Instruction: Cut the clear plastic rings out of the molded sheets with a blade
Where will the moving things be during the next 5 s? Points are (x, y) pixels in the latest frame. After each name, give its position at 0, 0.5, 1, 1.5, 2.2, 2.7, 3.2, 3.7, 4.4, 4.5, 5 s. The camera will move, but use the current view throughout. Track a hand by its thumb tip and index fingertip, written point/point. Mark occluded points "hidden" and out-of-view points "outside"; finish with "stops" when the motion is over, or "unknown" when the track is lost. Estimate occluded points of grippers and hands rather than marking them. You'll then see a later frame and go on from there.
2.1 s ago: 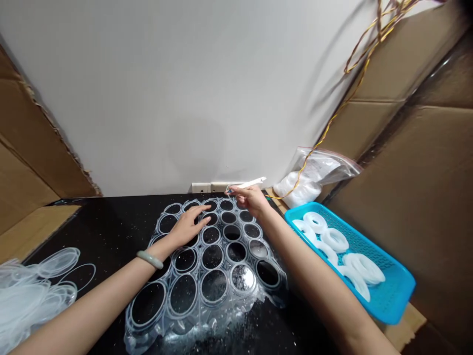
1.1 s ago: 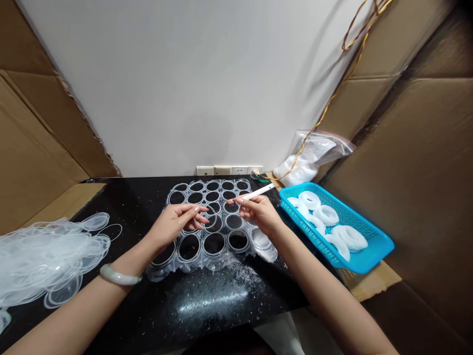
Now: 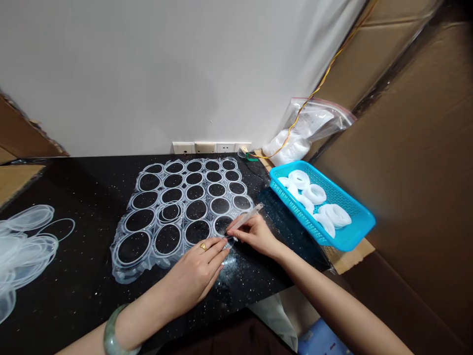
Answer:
flat metal blade: (246, 218) (244, 235) (260, 164) (235, 195) (231, 203) (227, 211) (249, 160) (228, 178) (225, 176) (224, 178) (228, 184)
left hand: (221, 265)/(233, 252) (221, 267)/(232, 252) (219, 271)/(234, 256) (216, 238)/(225, 227) (213, 239)/(224, 227) (211, 242)/(223, 231) (212, 240)/(222, 229) (208, 216)/(217, 206) (202, 203)/(205, 182) (203, 203)/(209, 190) (194, 195)/(195, 196)
right hand: (227, 232)/(227, 234) (229, 234)/(222, 237) (250, 165)/(246, 167) (218, 208)/(220, 210) (218, 211)/(216, 215) (221, 209)/(215, 211) (238, 162)/(236, 164) (213, 190)/(214, 192) (204, 192)/(205, 194) (203, 194)/(203, 195) (212, 196)/(210, 196)

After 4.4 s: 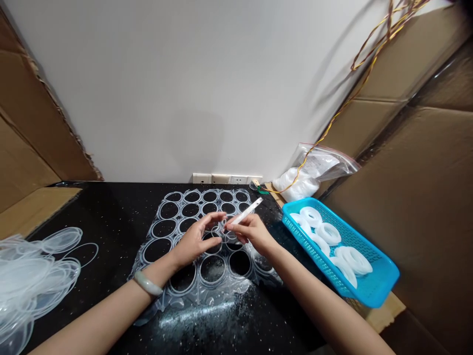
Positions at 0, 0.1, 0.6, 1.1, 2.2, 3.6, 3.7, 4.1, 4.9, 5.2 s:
flat metal blade: (246, 212) (246, 214) (248, 220) (249, 208) (236, 221) (239, 200) (240, 199) (235, 204) (264, 178) (279, 176)
left hand: (223, 237)/(226, 215) (225, 238)/(229, 224) (218, 229)/(217, 230) (219, 230)/(221, 234) (226, 242)/(235, 242) (223, 224)/(230, 223) stops
right hand: (228, 227)/(226, 227) (227, 229)/(225, 229) (234, 231)/(231, 231) (233, 219)/(233, 219) (232, 222)/(227, 225) (227, 209)/(226, 211) (227, 208)/(227, 210) (226, 211)/(224, 212) (260, 177)/(256, 179) (274, 174)/(269, 175)

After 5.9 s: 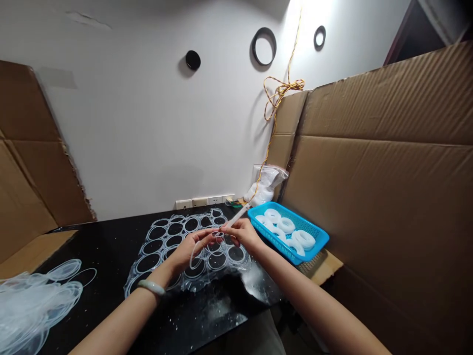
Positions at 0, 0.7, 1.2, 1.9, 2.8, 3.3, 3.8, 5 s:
flat metal blade: (236, 217) (242, 231) (250, 242) (251, 243) (246, 256) (252, 223) (240, 230) (241, 233)
bunch of clear plastic rings: (201, 250) (197, 254) (214, 284) (216, 293) (219, 295) (216, 293) (217, 267) (217, 279)
left hand: (215, 235)/(221, 230) (208, 242)/(207, 240) (229, 273)/(237, 270) (232, 276)/(241, 270) (234, 277)/(241, 272) (232, 277)/(241, 275) (227, 255)/(235, 254) (227, 261)/(234, 257)
right hand: (220, 228)/(221, 231) (227, 243)/(224, 244) (237, 254)/(236, 256) (238, 252)/(237, 256) (238, 255)/(233, 258) (244, 227)/(242, 230) (231, 239)/(231, 242) (231, 241)/(231, 246)

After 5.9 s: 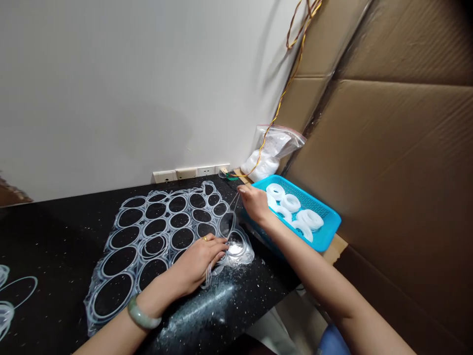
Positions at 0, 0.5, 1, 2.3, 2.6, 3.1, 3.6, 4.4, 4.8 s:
flat metal blade: (245, 186) (236, 199) (235, 202) (232, 206) (227, 212) (245, 159) (246, 209) (261, 252) (258, 265)
bunch of clear plastic rings: (208, 273) (209, 257) (214, 251) (214, 254) (214, 254) (213, 254) (206, 236) (144, 263) (70, 275)
left hand: (225, 253)/(233, 254) (220, 238)/(227, 234) (219, 237)/(227, 233) (218, 237)/(225, 233) (220, 235)/(226, 234) (217, 236)/(224, 236) (221, 230)/(221, 212) (157, 252)/(161, 251) (89, 271)/(88, 270)
right hand: (240, 190)/(236, 192) (220, 209)/(221, 212) (219, 215)/(218, 216) (219, 218)/(218, 219) (219, 219)/(217, 222) (240, 161)/(237, 163) (222, 223)/(220, 224) (254, 229)/(244, 224) (225, 249)/(221, 248)

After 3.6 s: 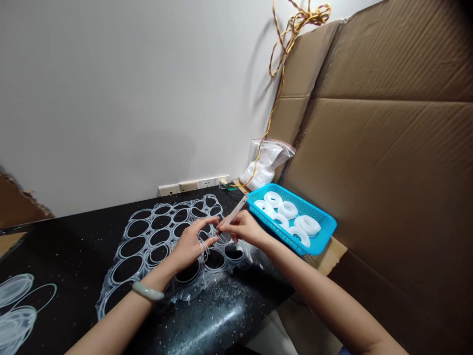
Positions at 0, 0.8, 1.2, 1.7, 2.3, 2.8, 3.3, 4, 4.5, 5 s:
clear molded plastic sheet: (174, 248) (174, 248) (174, 248) (174, 248) (181, 250) (211, 244) (200, 279) hidden hidden hidden
flat metal blade: (234, 213) (255, 252) (246, 244) stops
bunch of clear plastic rings: (206, 243) (150, 267) (93, 272) (136, 256) (231, 236) (239, 228) (238, 242) (198, 260) (200, 256) (199, 250)
left hand: (219, 236)/(220, 220) (162, 256)/(166, 256) (108, 269)/(107, 269) (127, 269)/(134, 261) (155, 268)/(150, 267) (226, 233)/(220, 208) (182, 276)/(183, 272) (113, 265)/(120, 254) (192, 252)/(190, 256) (183, 245)/(184, 249)
right hand: (219, 229)/(218, 231) (252, 236)/(243, 232) (225, 256)/(221, 255) (138, 253)/(145, 256) (232, 230)/(230, 231) (243, 224)/(240, 223) (243, 238)/(241, 231) (200, 245)/(199, 246) (206, 241)/(206, 244) (217, 232)/(212, 235)

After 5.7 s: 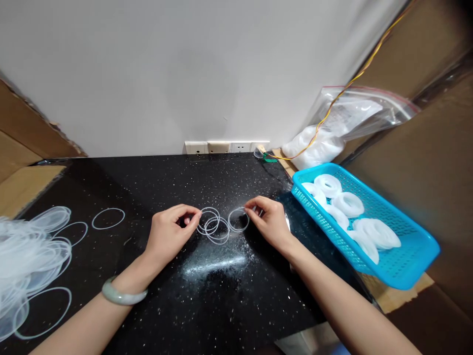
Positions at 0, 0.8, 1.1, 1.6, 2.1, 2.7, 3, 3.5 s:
left hand: (201, 214)/(201, 217) (193, 209)/(191, 203) (204, 224)/(207, 226) (203, 226)/(204, 228) (200, 216)/(200, 219) (195, 231)/(194, 226) (188, 230)/(187, 233) (198, 225)/(198, 226)
right hand: (248, 209)/(245, 211) (259, 205)/(252, 199) (254, 205)/(250, 203) (229, 240)/(234, 241) (237, 228)/(233, 231) (246, 222)/(248, 220) (252, 224)/(250, 225) (246, 222)/(245, 223)

